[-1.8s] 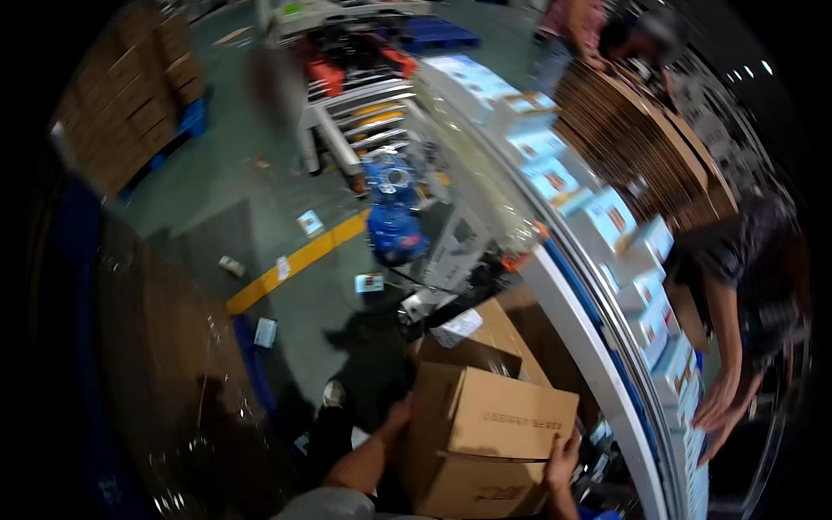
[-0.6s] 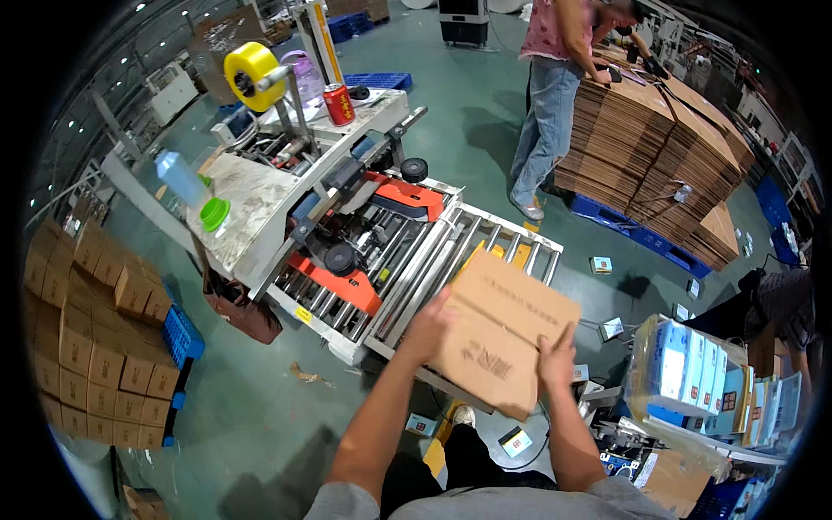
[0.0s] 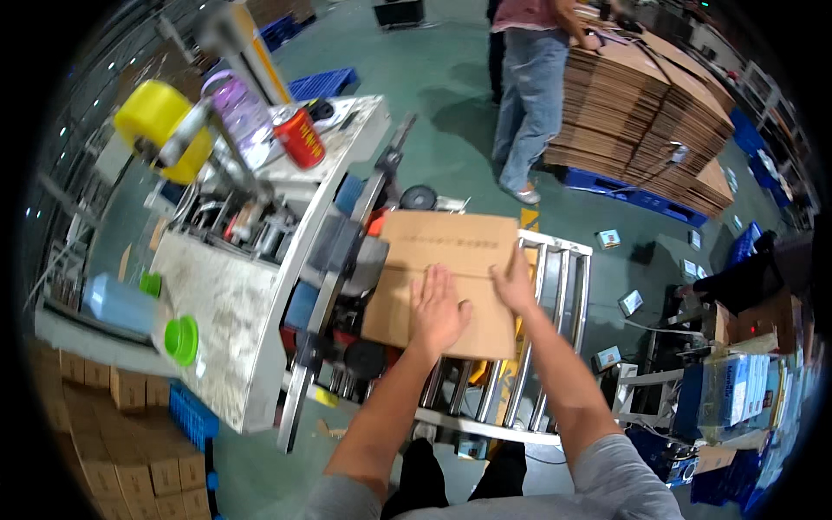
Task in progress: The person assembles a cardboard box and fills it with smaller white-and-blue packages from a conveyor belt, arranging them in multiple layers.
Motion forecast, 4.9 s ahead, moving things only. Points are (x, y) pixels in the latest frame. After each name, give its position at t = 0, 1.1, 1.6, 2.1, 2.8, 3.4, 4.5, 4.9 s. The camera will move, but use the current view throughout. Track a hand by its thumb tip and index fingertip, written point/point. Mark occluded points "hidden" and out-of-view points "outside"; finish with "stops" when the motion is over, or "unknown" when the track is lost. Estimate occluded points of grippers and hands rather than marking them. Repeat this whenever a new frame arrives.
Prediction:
left hand: (466, 303)/(445, 271) outside unknown

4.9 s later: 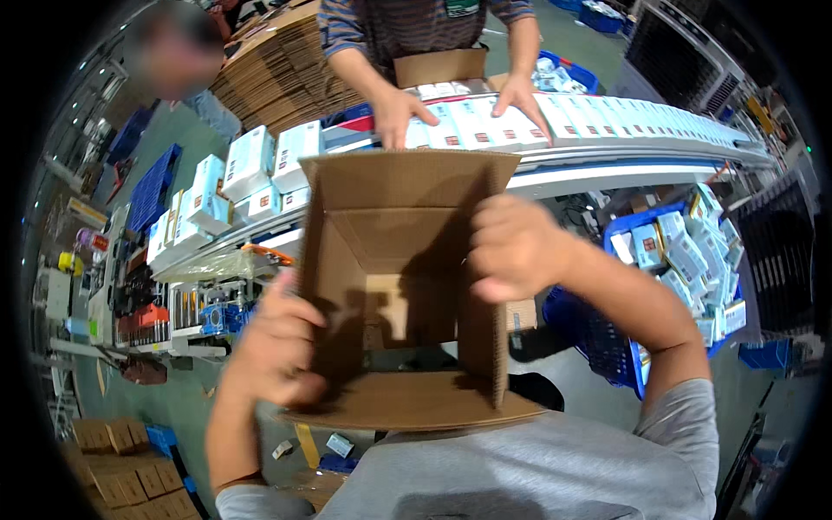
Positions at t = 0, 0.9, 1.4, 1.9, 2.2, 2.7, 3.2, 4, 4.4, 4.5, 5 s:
folding cardboard carton: (406, 292) (464, 287) (472, 307) (402, 320) (467, 315) (480, 296) (473, 280) stops
blue tissue pack with gold stripe: hidden hidden hidden hidden hidden (439, 126) (439, 126) (429, 124) (393, 134) (404, 125) (627, 75)
row of blue-and-white tissue packs: hidden hidden hidden hidden hidden hidden (382, 155) (398, 154) (380, 159) (387, 151) (414, 155)
left hand: (336, 379)/(314, 368) (337, 373)/(344, 303) (479, 365)/(498, 330) (304, 323)/(296, 299) (337, 326)/(363, 314) (404, 293)/(392, 267) (351, 236)/(333, 227) (374, 162)/(344, 150) (372, 163)/(336, 152) (375, 160)/(343, 144) (374, 169)/(352, 157)
right hand: (484, 288)/(499, 267) (554, 311)/(569, 318) (519, 294)/(524, 267) (498, 282)/(489, 282) (545, 365)/(535, 334) (511, 326)/(505, 288) (564, 250)/(566, 227) (451, 149)/(440, 138) (418, 163)/(407, 166) (411, 161)/(405, 164) (642, 24)/(643, 27)

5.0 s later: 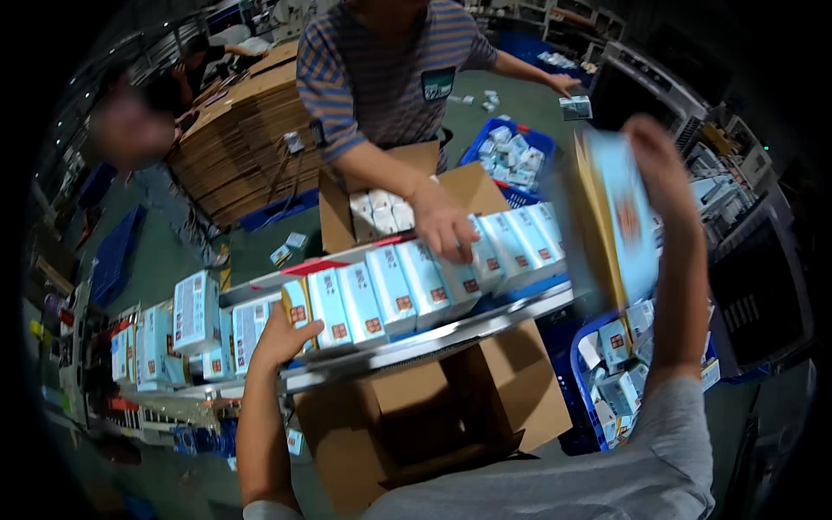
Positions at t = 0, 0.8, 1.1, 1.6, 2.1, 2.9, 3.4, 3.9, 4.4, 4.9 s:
row of blue-and-white tissue packs: (360, 302) (362, 292) (347, 290) (451, 470) (450, 447) stops
row of blue-and-white tissue packs: hidden hidden hidden (445, 255) (445, 255) (365, 281) (499, 333) (444, 402) (448, 421) (428, 420)
left hand: (319, 323)/(295, 301) (316, 298)/(291, 287) (305, 305)/(278, 273) (427, 459)/(414, 455) (357, 361)/(329, 336) (281, 306)/(278, 278) (382, 434)/(360, 348) (405, 435)/(388, 408) (406, 419)/(401, 415) (394, 407)/(389, 395)
right hand: (632, 135)/(631, 136) (396, 289)/(422, 251) (374, 302)/(396, 232) (456, 444)/(462, 435) (464, 372)/(458, 361) (405, 289)/(423, 218) (546, 377)/(577, 286) (469, 401)/(473, 356) (450, 377)/(443, 364) (444, 419)/(426, 396)

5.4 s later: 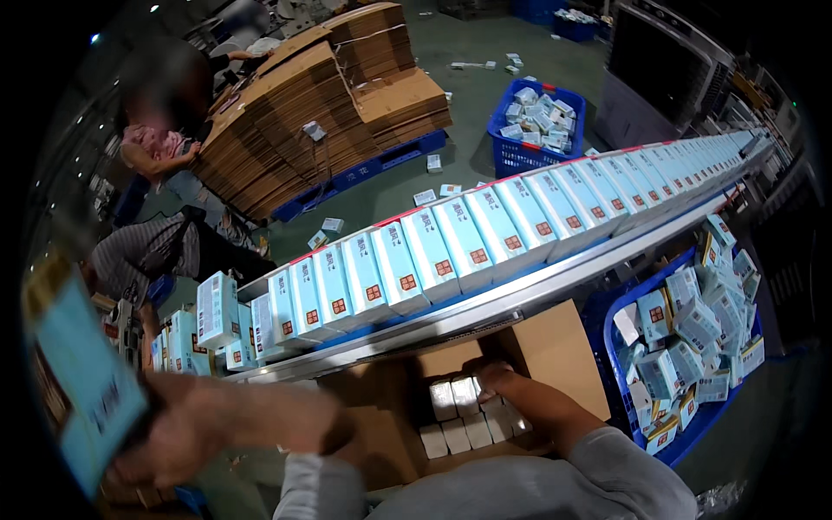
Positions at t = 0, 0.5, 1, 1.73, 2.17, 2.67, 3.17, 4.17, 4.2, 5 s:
blue-and-white tissue pack: (283, 308) (289, 297) (429, 405) (420, 404) stops
row of blue-and-white tissue packs: hidden (370, 272) (370, 272) (358, 273) (408, 265) (366, 270) (380, 277) (456, 365) stops
left hand: (255, 286)/(230, 263) (300, 308)/(278, 275) (446, 396)/(441, 395) (305, 262)/(280, 255) (349, 271)/(339, 274) (324, 277)/(320, 276) (339, 277)/(323, 281) (452, 414)/(447, 365) (455, 408)/(452, 362) (290, 282)/(281, 290)
right hand: (485, 401)/(490, 385) (475, 388)/(463, 368) (460, 403)/(449, 383) (437, 252)/(445, 238) (433, 254)/(450, 243) (377, 269)/(403, 241) (404, 278)/(425, 216) (488, 399)/(469, 354) (483, 393)/(467, 350) (420, 251)/(431, 231)

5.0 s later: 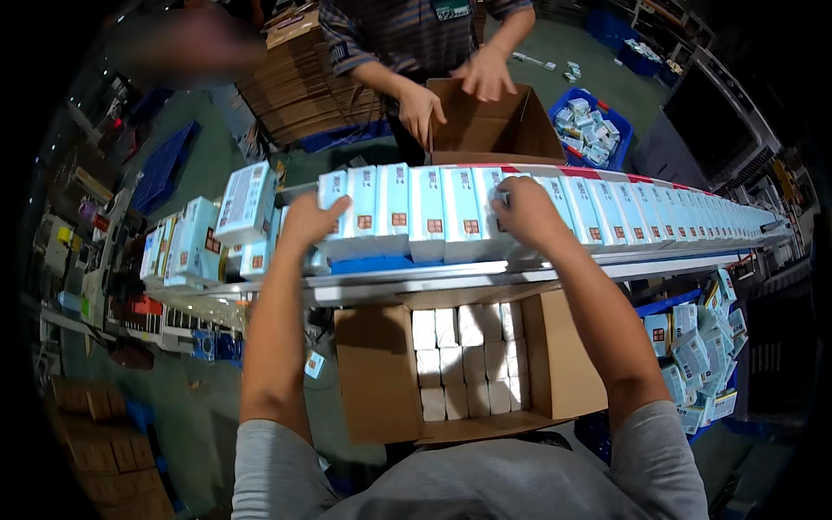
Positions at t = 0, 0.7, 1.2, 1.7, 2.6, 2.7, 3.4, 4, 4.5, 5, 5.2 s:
row of blue-and-white tissue packs: (419, 212) (400, 215) (477, 418) (484, 412) (495, 404) stops
blue-and-white tissue pack with gold edge: hidden hidden (552, 419) (569, 419) (569, 407) (569, 407) (589, 396) (580, 390) (575, 395) stops
blue-and-white tissue pack: hidden hidden (428, 429) (429, 428) (431, 414) (429, 414) (415, 389) (427, 405) (426, 417) (431, 409) (433, 405)
left hand: (337, 201)/(318, 209) (337, 244)/(289, 197) (453, 397)/(432, 390) (443, 403)/(418, 406) (419, 393)/(419, 380) (415, 394)/(414, 380) (377, 402)/(375, 380) (416, 402)/(418, 398) (436, 387)/(432, 388) (516, 386)/(512, 391) (511, 389)/(506, 389)
right hand: (496, 203)/(506, 188) (487, 259)/(538, 167) (521, 417)/(521, 393) (581, 418)/(567, 383) (583, 410)/(582, 372) (585, 407)/(583, 370) (610, 394)/(603, 367) (598, 391)/(598, 355) (593, 396)/(596, 361) (584, 402)/(592, 366) (582, 401)/(590, 364)

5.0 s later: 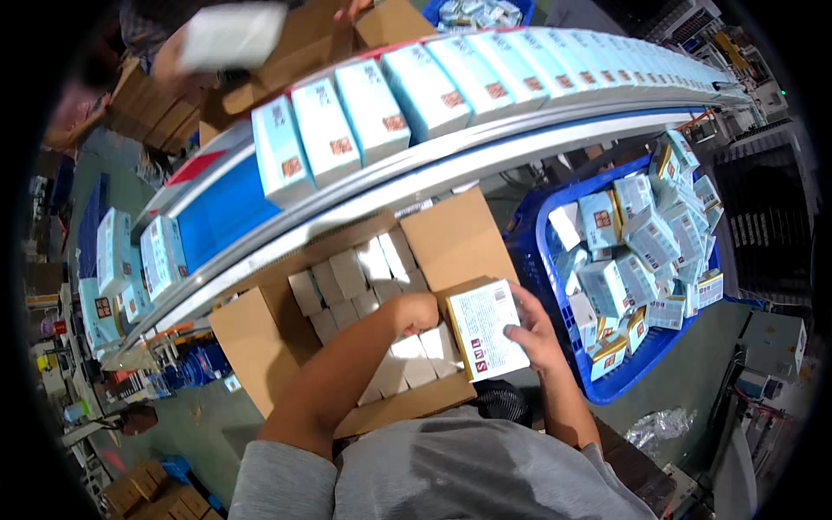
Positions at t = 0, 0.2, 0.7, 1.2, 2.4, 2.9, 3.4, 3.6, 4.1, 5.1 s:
row of blue-and-white tissue packs: (410, 361) (405, 359) (405, 369) (389, 360) stops
blue-and-white tissue pack with gold edge: (487, 330) (484, 327) (471, 320) (481, 286) hidden hidden hidden hidden hidden hidden
blue-and-white tissue pack: (336, 376) (337, 372) (339, 361) hidden (320, 341) (312, 341) stops
row of blue-and-white tissue packs: hidden hidden hidden hidden hidden hidden (414, 93) (343, 115) (308, 140) (210, 254)
left hand: (429, 321)/(427, 329) (425, 326)/(421, 327) (446, 339)/(440, 323) (395, 350)/(387, 279) (323, 354)/(310, 325) (294, 216)/(292, 198) (339, 155)/(310, 133) (286, 155)/(247, 138) (261, 169)/(245, 155) (207, 319)/(148, 264)
right hand: (505, 333)/(507, 283) (501, 332)/(503, 281) (481, 327)/(484, 274) (507, 312)/(524, 226) (321, 300)/(332, 300) (433, 99)/(435, 85) (529, 88)/(531, 78) (440, 109)/(452, 89) (405, 120)/(392, 67) (288, 308)/(269, 141)

